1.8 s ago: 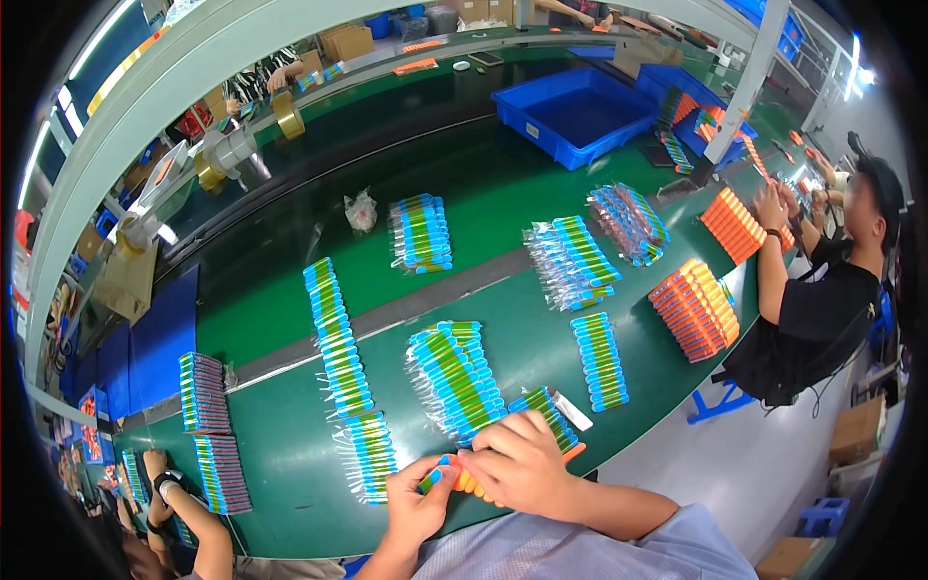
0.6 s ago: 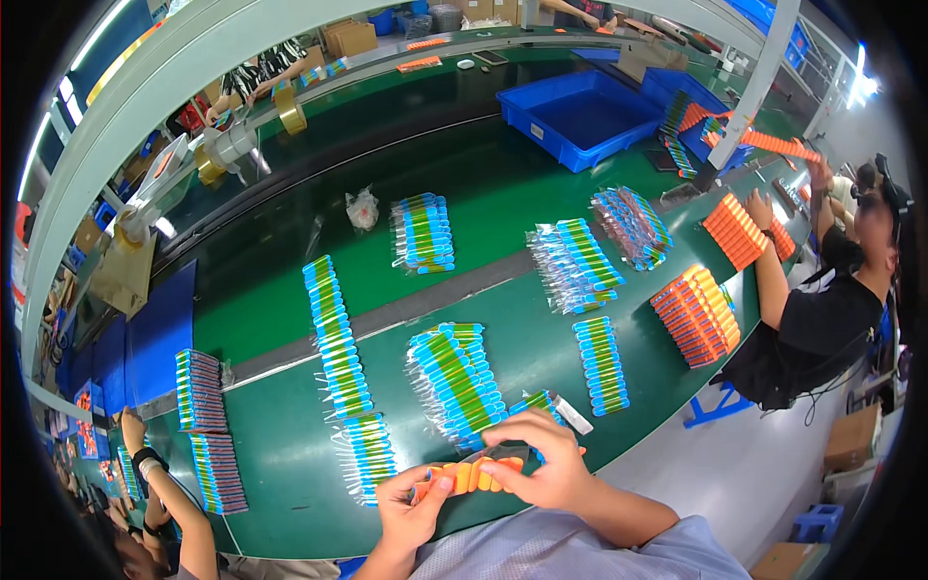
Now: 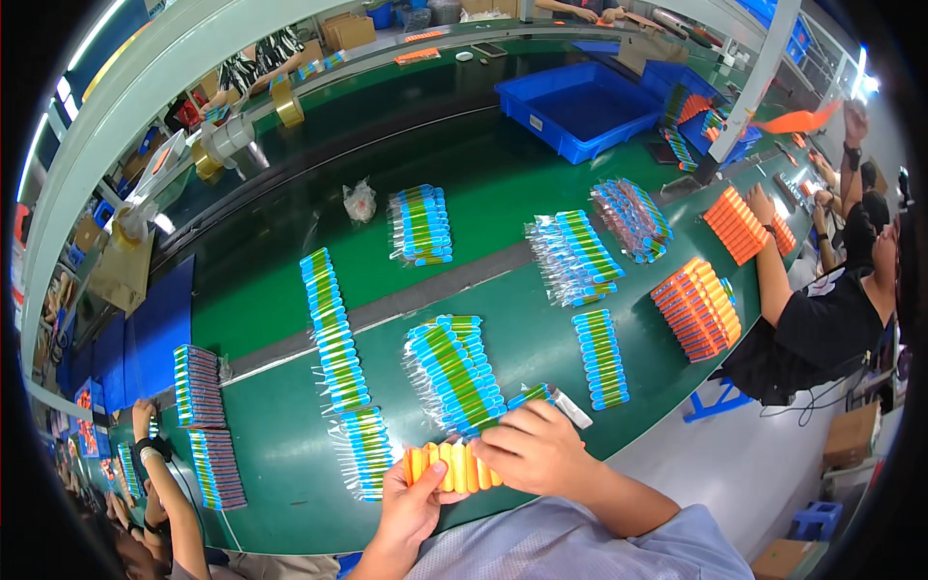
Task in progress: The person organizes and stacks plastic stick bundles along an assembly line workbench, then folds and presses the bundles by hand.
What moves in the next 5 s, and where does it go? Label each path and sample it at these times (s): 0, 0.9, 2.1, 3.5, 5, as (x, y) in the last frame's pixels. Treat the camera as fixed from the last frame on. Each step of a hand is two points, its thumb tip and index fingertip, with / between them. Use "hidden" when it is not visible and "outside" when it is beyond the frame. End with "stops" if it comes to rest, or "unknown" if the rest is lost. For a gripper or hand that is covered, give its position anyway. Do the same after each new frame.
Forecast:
left hand: (439, 463)/(444, 450) (452, 474)/(444, 448) (430, 456)/(445, 447) (443, 472)/(460, 474) (445, 471)/(445, 478)
right hand: (495, 459)/(487, 447) (508, 475)/(496, 467) (509, 485)/(496, 473) (469, 508)/(464, 494) (457, 507)/(445, 499)

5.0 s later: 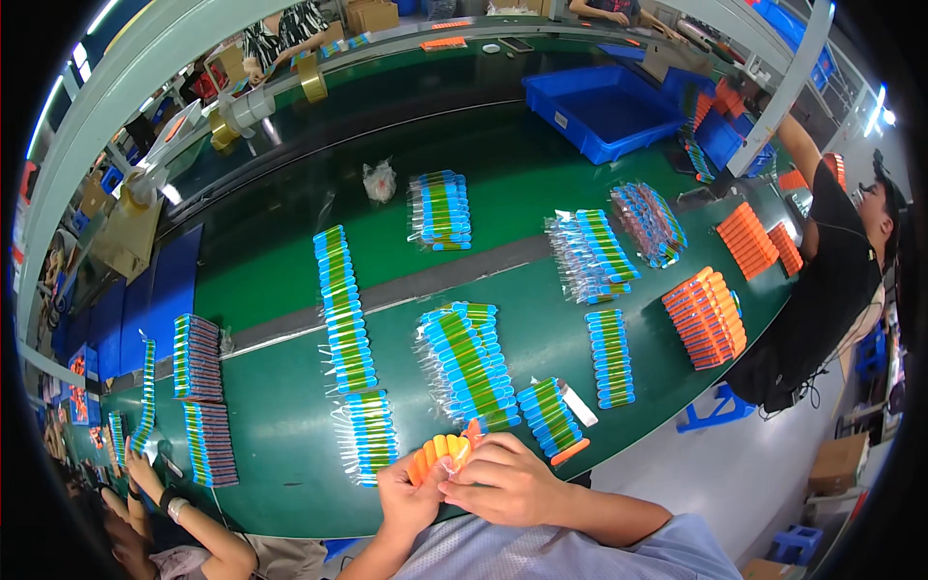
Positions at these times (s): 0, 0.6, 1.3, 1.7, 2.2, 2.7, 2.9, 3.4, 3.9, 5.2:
strip of orange-backed plastic sticks: (442, 454) (446, 472) (458, 511) (417, 458) (437, 454) (429, 486) (469, 500) (460, 495) (458, 490) (483, 476)
left hand: (448, 459)/(447, 467) (456, 474)/(457, 465) (462, 500)/(468, 485) (432, 458)/(438, 448) (431, 455)/(437, 442) (443, 477)/(447, 460) (458, 498)/(459, 482) (467, 487)/(462, 469) (478, 489)/(474, 477) (498, 474)/(478, 476)
right hand: (460, 497)/(449, 489) (471, 472)/(465, 458) (491, 503)/(491, 499) (447, 478)/(443, 467) (458, 470)/(456, 463) (470, 478)/(468, 468) (485, 487)/(478, 484) (476, 476)/(486, 475) (492, 487)/(495, 481) (507, 465)/(511, 468)

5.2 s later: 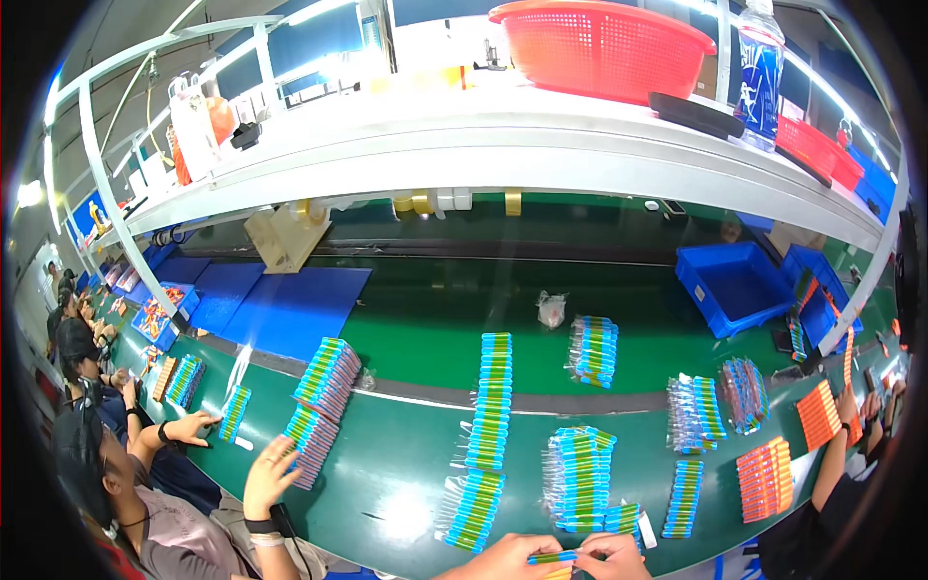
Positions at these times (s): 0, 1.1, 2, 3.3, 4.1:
strip of orange-backed plastic sticks: (552, 563) (531, 529) (545, 546) (543, 554) (529, 571)
left hand: (570, 561)/(549, 561) (534, 523)/(542, 533) (540, 558)/(548, 549) (536, 564)/(542, 524) (508, 569)/(514, 564)
right hand: (574, 559)/(576, 563) (540, 556)/(541, 545) (571, 551)/(586, 515) (560, 567)/(561, 562) (559, 577)/(555, 564)

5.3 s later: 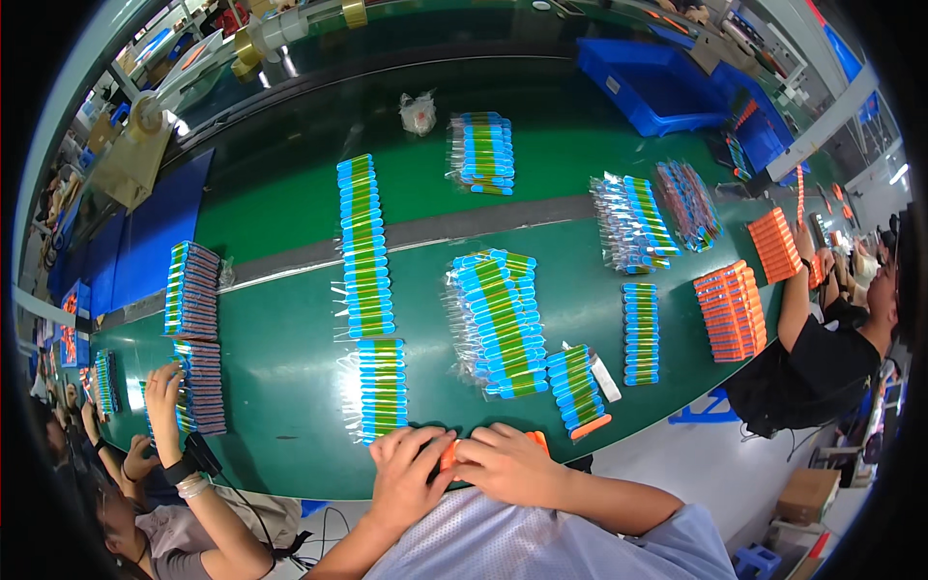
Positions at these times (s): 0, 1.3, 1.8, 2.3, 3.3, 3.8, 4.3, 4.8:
strip of orange-backed plastic sticks: (457, 454) (487, 471) (450, 491) (466, 493) (454, 486) (459, 482) (452, 474) (435, 436)
left hand: (455, 473)/(450, 435) (461, 489)/(472, 460) (463, 485)/(467, 466) (477, 485)/(484, 466) (484, 446)/(485, 456) (483, 441)/(459, 455) (479, 425)/(460, 441) (428, 393)/(423, 420)
right hand: (473, 481)/(472, 476) (522, 500)/(516, 500) (482, 493)/(448, 483) (499, 478)/(503, 458) (494, 490)/(476, 478) (499, 505)/(481, 497) (506, 507)/(501, 504) (509, 508)/(514, 509)

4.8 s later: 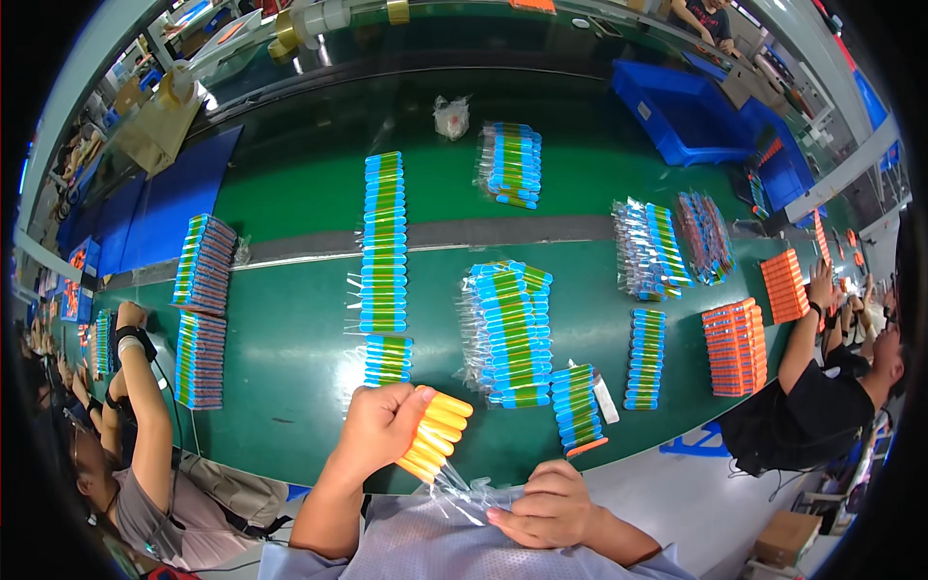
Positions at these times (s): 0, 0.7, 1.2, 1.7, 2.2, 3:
strip of orange-backed plastic sticks: (432, 435) (399, 448) (482, 451) hidden hidden hidden
clear plastic film wrapper: (473, 497) (601, 432) (501, 252) (458, 128) (449, 118) hidden
left hand: (430, 391)/(422, 418) (384, 388)/(409, 424) (472, 413)/(477, 429) (479, 419)/(493, 427) (488, 412)/(497, 420) (474, 398)/(490, 411)
right hand: (497, 513)/(502, 515) (648, 440)/(671, 436) (544, 230)/(570, 213) (456, 144)/(482, 113) (459, 135)/(452, 95) (427, 122)/(450, 106)

